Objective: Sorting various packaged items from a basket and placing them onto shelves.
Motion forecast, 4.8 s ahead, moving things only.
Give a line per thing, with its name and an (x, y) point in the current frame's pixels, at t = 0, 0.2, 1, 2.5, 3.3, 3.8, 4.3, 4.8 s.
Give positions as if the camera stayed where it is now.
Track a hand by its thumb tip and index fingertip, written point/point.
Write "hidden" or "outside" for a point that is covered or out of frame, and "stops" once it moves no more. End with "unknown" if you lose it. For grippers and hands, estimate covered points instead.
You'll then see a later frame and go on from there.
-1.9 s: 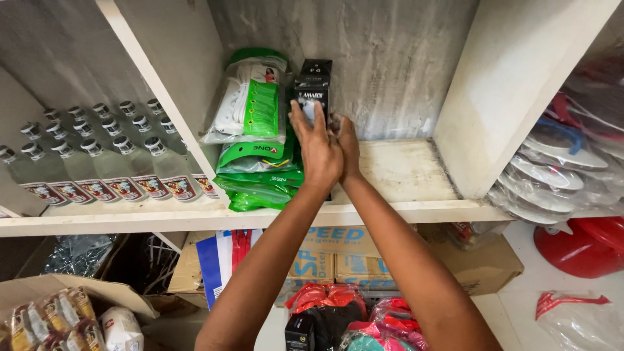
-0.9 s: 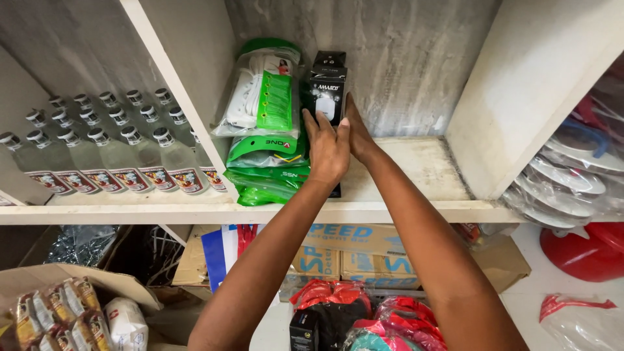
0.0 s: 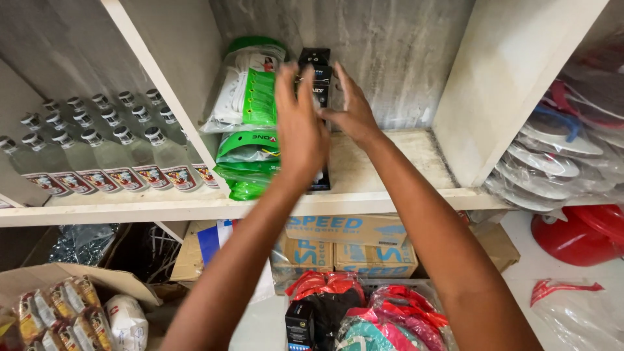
black light bulb box: (318, 92) (319, 99) (327, 97) (304, 98) hidden hidden hidden hidden
black light bulb box with blue label: hidden hidden hidden hidden outside outside outside (331, 327)
left hand: (314, 113)/(307, 69) (327, 112)/(309, 47) (318, 117)/(328, 73) (324, 140)/(323, 114) (342, 172)/(356, 140) (306, 324)/(305, 329) outside (306, 330)/(305, 317)
right hand: (317, 114)/(336, 58) (319, 124)/(335, 70) (323, 131)/(334, 82) (319, 85)/(331, 57) (381, 120)/(376, 121) (358, 319)/(353, 311) outside/(313, 345) (356, 319)/(355, 295)

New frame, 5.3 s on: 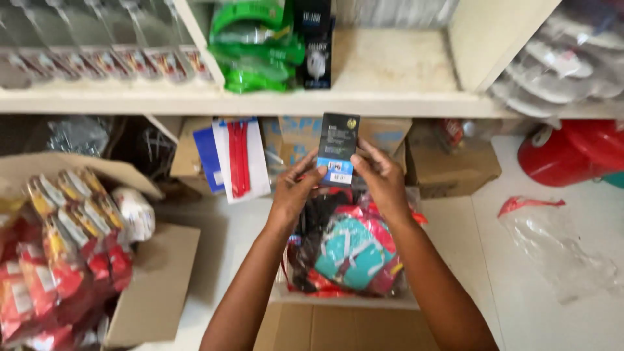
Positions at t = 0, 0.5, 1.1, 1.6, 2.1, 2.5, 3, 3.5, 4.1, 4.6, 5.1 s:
black light bulb box with blue label: (337, 148) outside outside outside hidden hidden hidden hidden hidden hidden outside
black light bulb box with blue label: (284, 208) (284, 208) (284, 208) (284, 208) (284, 208) (284, 208) (284, 208) (286, 198) (312, 205) (293, 185) (313, 58)
left hand: (322, 169)/(317, 151) outside outside outside (315, 14)/(305, 20) (311, 211)/(313, 209) (296, 240)/(284, 230) (295, 213)/(272, 195) (307, 227)/(293, 208) (295, 207)/(289, 188) (306, 104)/(299, 81)
right hand: (356, 157)/(362, 140) outside outside outside outside/(360, 1) (341, 201)/(334, 196) (322, 282)/(319, 278) (325, 282)/(321, 277) (330, 223)/(336, 204) (330, 191)/(330, 173) (341, 110)/(351, 76)

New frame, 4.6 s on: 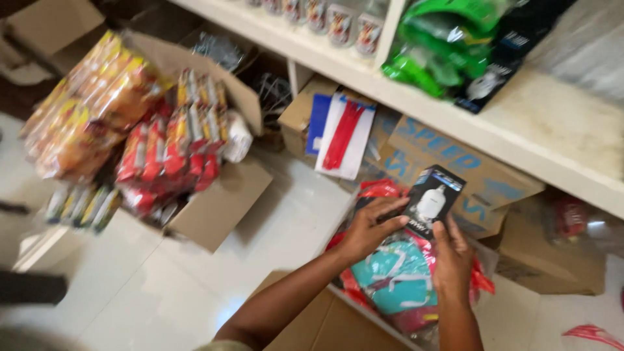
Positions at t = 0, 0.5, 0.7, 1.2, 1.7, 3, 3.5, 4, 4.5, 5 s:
black light bulb box with blue label: (431, 202) (590, 93) outside outside outside outside outside hidden hidden hidden
bagged turquoise flip-flops: (395, 273) (395, 273) (395, 273) (395, 273) (395, 273) (395, 273) (395, 273) (395, 273) (395, 273) (412, 290)
left hand: (405, 220)/(406, 200) (495, 138)/(495, 113) (560, 45)/(551, 20) outside outside outside outside (409, 226)/(420, 218) (355, 290)/(364, 286) (350, 286)/(356, 284)
right hand: (438, 224)/(444, 208) (521, 159)/(544, 132) (591, 69)/(612, 41) outside outside outside outside (560, 252)/(550, 241) (447, 289)/(457, 270) (430, 291)/(450, 269)

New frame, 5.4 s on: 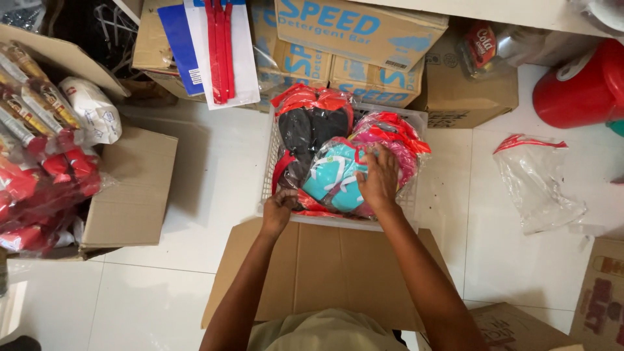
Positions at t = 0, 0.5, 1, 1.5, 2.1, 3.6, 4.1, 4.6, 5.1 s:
bagged turquoise flip-flops: (338, 176) (335, 192) (356, 181) (374, 159) (360, 190) outside outside outside outside
left hand: (293, 198)/(297, 194) (292, 200)/(297, 195) (302, 197)/(307, 197) (348, 201)/(345, 185) (332, 209)/(322, 179) outside outside outside outside
right hand: (356, 173)/(364, 157) (342, 201)/(355, 171) (383, 182)/(389, 173) (400, 190)/(405, 179) (409, 211)/(384, 200) (497, 2)/outside outside outside outside

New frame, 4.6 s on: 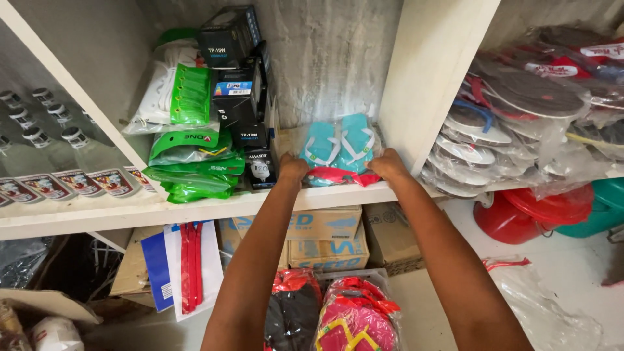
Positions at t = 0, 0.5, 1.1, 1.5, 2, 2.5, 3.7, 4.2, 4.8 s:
bagged turquoise flip-flops: (339, 150) (341, 150) (343, 154) (344, 203) stops
bagged pink flip-flops with yellow straps: (357, 321) (357, 321) (357, 321) (357, 321) (357, 321) outside outside outside outside
left hand: (305, 167)/(301, 157) (315, 168)/(313, 157) (341, 184)/(336, 165) (311, 308)/(310, 290) outside outside outside outside outside
right hand: (367, 163)/(375, 160) (367, 166)/(375, 143) (351, 183)/(349, 169) (379, 287)/(374, 268) (378, 331)/(375, 302) (369, 339)/(371, 301) outside outside outside/(330, 346)

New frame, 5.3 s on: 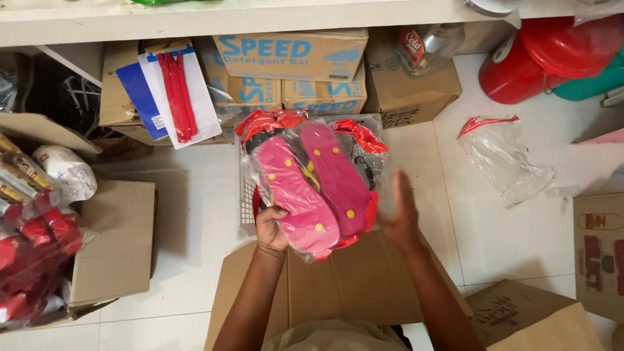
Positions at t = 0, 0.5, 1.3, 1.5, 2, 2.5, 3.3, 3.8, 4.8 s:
bagged pink flip-flops with yellow straps: (312, 190) (331, 190) (334, 186) (321, 197) (291, 194) (315, 210) (321, 198) (340, 240) (320, 164)
left hand: (284, 214)/(290, 189) (277, 193)/(320, 200) (339, 228)/(333, 210) (307, 209)/(319, 202) (262, 201)/(278, 190) (265, 197)/(282, 188) (241, 196)/(285, 190) (310, 245)/(324, 214) (275, 182)/(276, 148)
right hand: (376, 204)/(402, 172) (371, 194)/(369, 183) (380, 188)/(366, 175) (356, 212)/(346, 205) (363, 210)/(363, 193) (351, 207)/(343, 197) (356, 186)/(350, 173) (342, 210)/(328, 199) (357, 183)/(355, 164)

